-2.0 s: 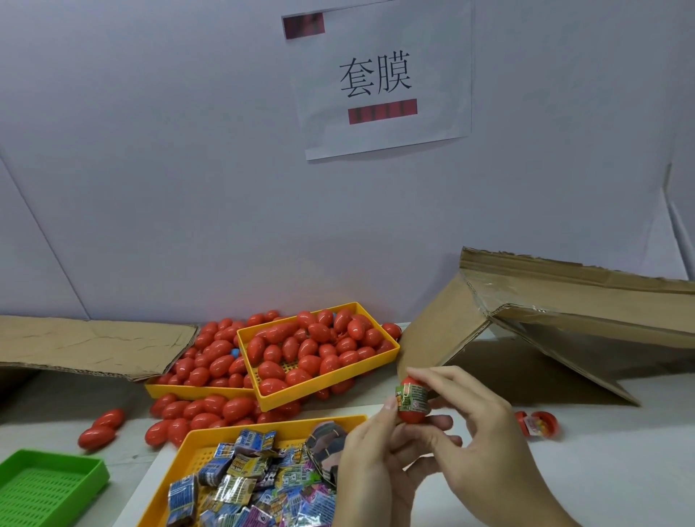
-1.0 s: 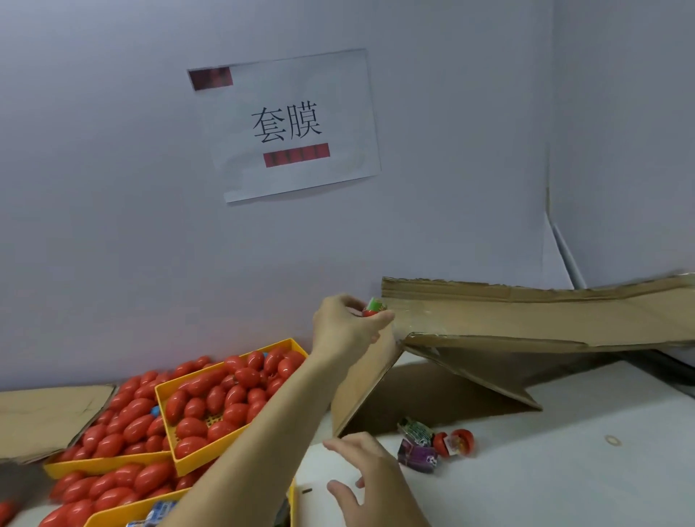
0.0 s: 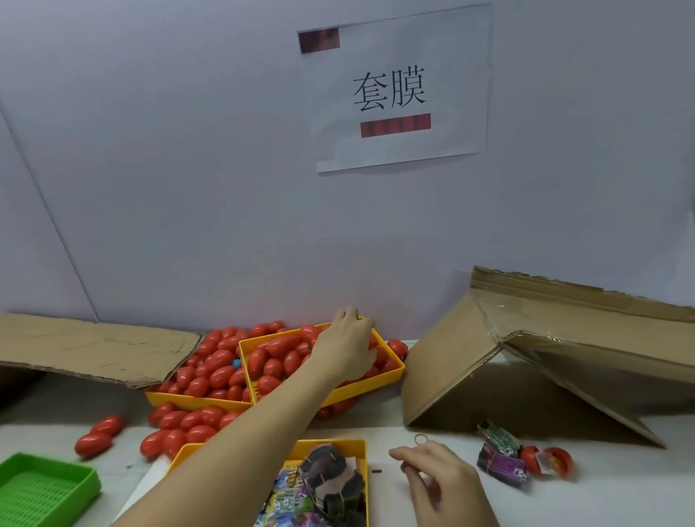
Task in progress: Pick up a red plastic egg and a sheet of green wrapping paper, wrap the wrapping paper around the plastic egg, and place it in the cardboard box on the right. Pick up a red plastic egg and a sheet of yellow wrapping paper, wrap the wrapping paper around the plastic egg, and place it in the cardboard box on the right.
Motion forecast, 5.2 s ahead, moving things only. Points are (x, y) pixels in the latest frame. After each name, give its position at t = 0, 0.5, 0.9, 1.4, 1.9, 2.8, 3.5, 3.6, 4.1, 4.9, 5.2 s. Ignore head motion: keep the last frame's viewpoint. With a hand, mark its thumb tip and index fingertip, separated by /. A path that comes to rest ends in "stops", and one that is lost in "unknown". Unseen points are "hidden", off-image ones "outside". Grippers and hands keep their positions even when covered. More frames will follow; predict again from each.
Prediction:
red plastic egg: hidden hidden (404, 456) (410, 447) (409, 456) (406, 476) (391, 482) (392, 482) (387, 494) stops
yellow wrapper sleeve: hidden hidden hidden hidden (269, 460) (288, 423) (297, 451) (288, 452) (371, 477) (371, 468) (395, 459)
left hand: (374, 341)/(372, 317) (371, 332)/(364, 325) (406, 418)/(407, 430) (303, 430)/(303, 432) (265, 441)/(264, 456) (281, 418)/(288, 428) (305, 449)/(292, 421) (298, 451)/(284, 420) (372, 443)/(369, 448) (366, 435)/(372, 441) (382, 458)/(389, 456)
right hand: (400, 464)/(375, 453) (407, 460)/(387, 438) (379, 482)/(388, 424) (394, 463)/(401, 426) (398, 467)/(406, 425) (398, 465)/(397, 431) (394, 477)/(392, 434) (394, 477)/(391, 432) (355, 500)/(356, 450) (381, 477)/(377, 457) (405, 446)/(393, 427)

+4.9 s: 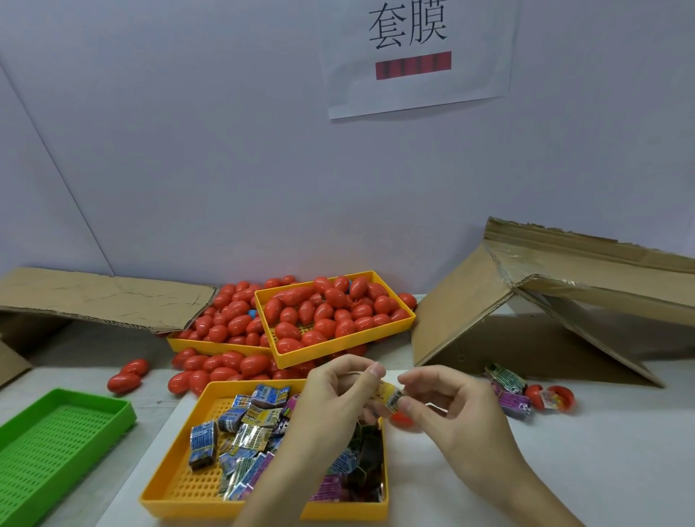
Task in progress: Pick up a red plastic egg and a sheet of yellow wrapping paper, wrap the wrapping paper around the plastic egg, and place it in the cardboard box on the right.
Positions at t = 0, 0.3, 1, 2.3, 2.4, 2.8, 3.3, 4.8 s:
yellow wrapper sleeve: (389, 397) (411, 389) (380, 360) (407, 394) (408, 395) (407, 393) (412, 388) (417, 382)
left hand: (384, 367)/(389, 374) (398, 388)/(405, 386) (376, 366)/(379, 369) (389, 384)/(403, 382) (388, 384)/(403, 382) (396, 388)/(400, 388) (401, 386)/(406, 390) (404, 381)/(408, 382)
right hand: (398, 405)/(395, 387) (420, 379)/(409, 361) (414, 379)/(402, 377) (418, 392)/(409, 388) (417, 391)/(406, 386) (411, 385)/(406, 388) (421, 376)/(410, 398) (431, 369)/(415, 383)

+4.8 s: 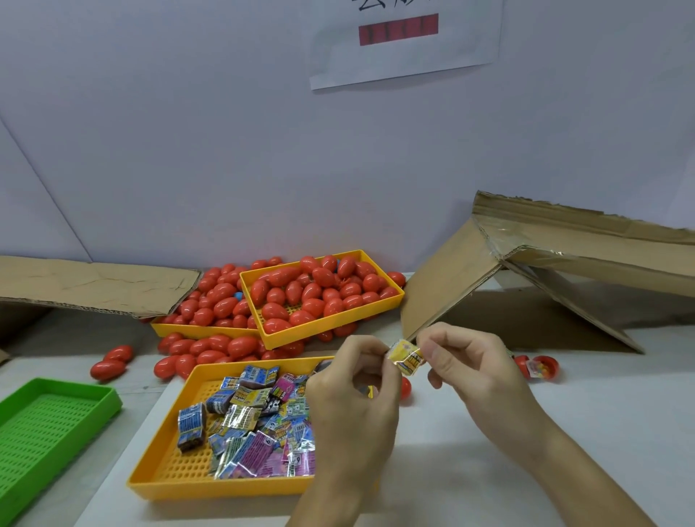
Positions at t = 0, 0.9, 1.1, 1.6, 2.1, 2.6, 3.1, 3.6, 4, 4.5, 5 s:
red plastic egg: (404, 388) (404, 388) (403, 388) (402, 387) (390, 349) (375, 374) (369, 369) (364, 366) (367, 364) (376, 368) (377, 372)
yellow wrapper sleeve: (405, 356) (409, 355) (420, 370) (440, 344) (438, 334) (423, 333) (420, 337) (413, 335) (426, 347) (425, 355) (420, 354)
left hand: (393, 355)/(396, 356) (395, 354)/(400, 352) (404, 363)/(407, 360) (416, 384)/(391, 355) (401, 368)/(403, 336) (422, 353)/(410, 377) (412, 350)/(417, 356) (411, 349)/(411, 354) (417, 349)/(416, 332) (424, 365)/(428, 338) (415, 363)/(415, 356)
right hand: (420, 342)/(404, 357) (422, 334)/(407, 355) (414, 340)/(406, 369) (442, 327)/(430, 339) (445, 323)/(427, 333) (431, 327)/(405, 330) (429, 330)/(400, 340) (429, 331)/(406, 328) (431, 330)/(416, 345) (427, 336)/(418, 352) (430, 339)/(412, 355)

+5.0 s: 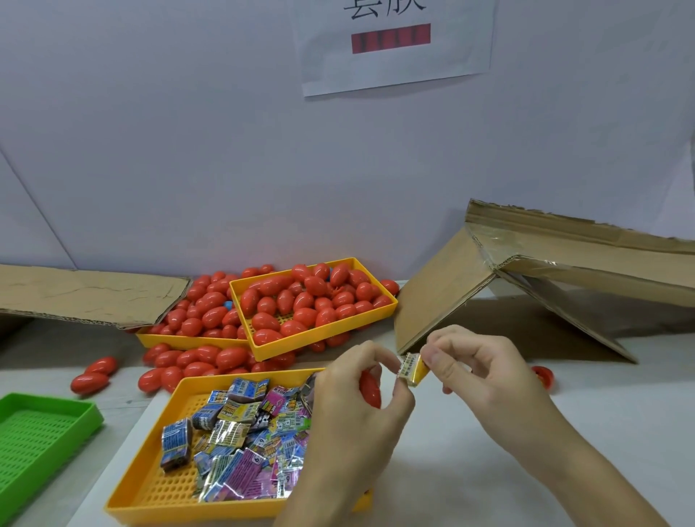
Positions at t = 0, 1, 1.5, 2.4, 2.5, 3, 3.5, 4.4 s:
red plastic egg: (369, 389) (369, 394) (355, 391) (381, 390) (374, 377) (394, 363) (399, 363) (405, 356)
yellow wrapper sleeve: (414, 368) (418, 375) (407, 370) (432, 358) (438, 354) (433, 337) (428, 342) (425, 337)
left hand: (409, 377)/(409, 370) (415, 361)/(420, 327) (398, 355)/(407, 337) (416, 377)/(404, 352) (402, 369)/(390, 348) (387, 360)/(406, 344) (407, 368)/(412, 352) (403, 355)/(407, 340)
right hand: (425, 353)/(406, 369) (423, 366)/(412, 383) (410, 368)/(402, 385) (433, 342)/(425, 366) (439, 337)/(432, 359) (447, 332)/(432, 342) (437, 338)/(426, 342) (423, 351)/(417, 338)

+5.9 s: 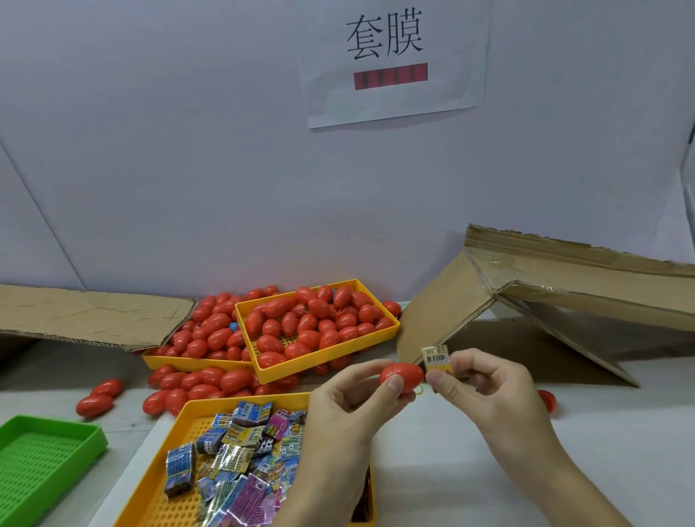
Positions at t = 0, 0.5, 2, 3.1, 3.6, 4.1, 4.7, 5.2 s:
red plastic egg: (402, 377) (403, 377) (404, 385) (400, 378) (405, 375) (406, 372) (406, 381) (411, 401)
yellow wrapper sleeve: (437, 363) (434, 368) (419, 378) (411, 373) (412, 371) (408, 365) (404, 368) (409, 387)
left hand: (408, 381)/(401, 358) (410, 383)/(400, 360) (416, 394)/(416, 365) (412, 391)/(400, 367) (403, 382)/(400, 360) (400, 378)/(409, 368) (400, 376)/(424, 384) (413, 382)/(431, 393)
right hand: (433, 379)/(429, 375) (431, 379)/(423, 378) (431, 389)/(418, 372) (415, 394)/(419, 347) (416, 396)/(412, 357) (412, 385)/(407, 364) (395, 407)/(406, 344) (399, 422)/(394, 372)

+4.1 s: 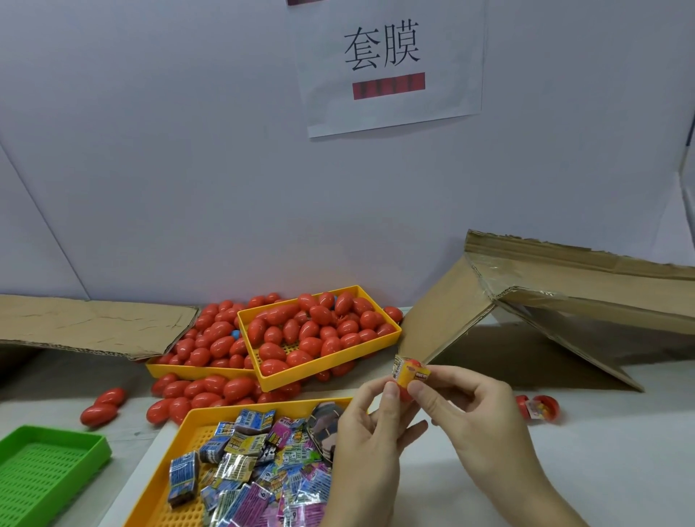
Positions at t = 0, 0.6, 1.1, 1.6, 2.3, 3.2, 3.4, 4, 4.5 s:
red plastic egg: (407, 379) (407, 389) (412, 409) (416, 411) (417, 399) (415, 406) (417, 401) (418, 395) (431, 390)
yellow wrapper sleeve: (409, 373) (405, 376) (410, 395) (416, 398) (420, 400) (417, 407) (417, 398) (418, 393) (429, 384)
left hand: (401, 385)/(410, 375) (401, 383)/(426, 391) (414, 390)/(433, 400) (418, 397)/(430, 413) (411, 396)/(434, 411) (408, 387)/(428, 416) (408, 386)/(421, 401) (424, 386)/(424, 394) (436, 413)/(417, 368)
right hand: (413, 392)/(408, 371) (397, 415)/(406, 352) (400, 430)/(395, 380) (403, 436)/(400, 392) (404, 426)/(406, 380) (399, 431)/(401, 382) (403, 431)/(406, 382) (412, 428)/(409, 369) (427, 414)/(415, 366)

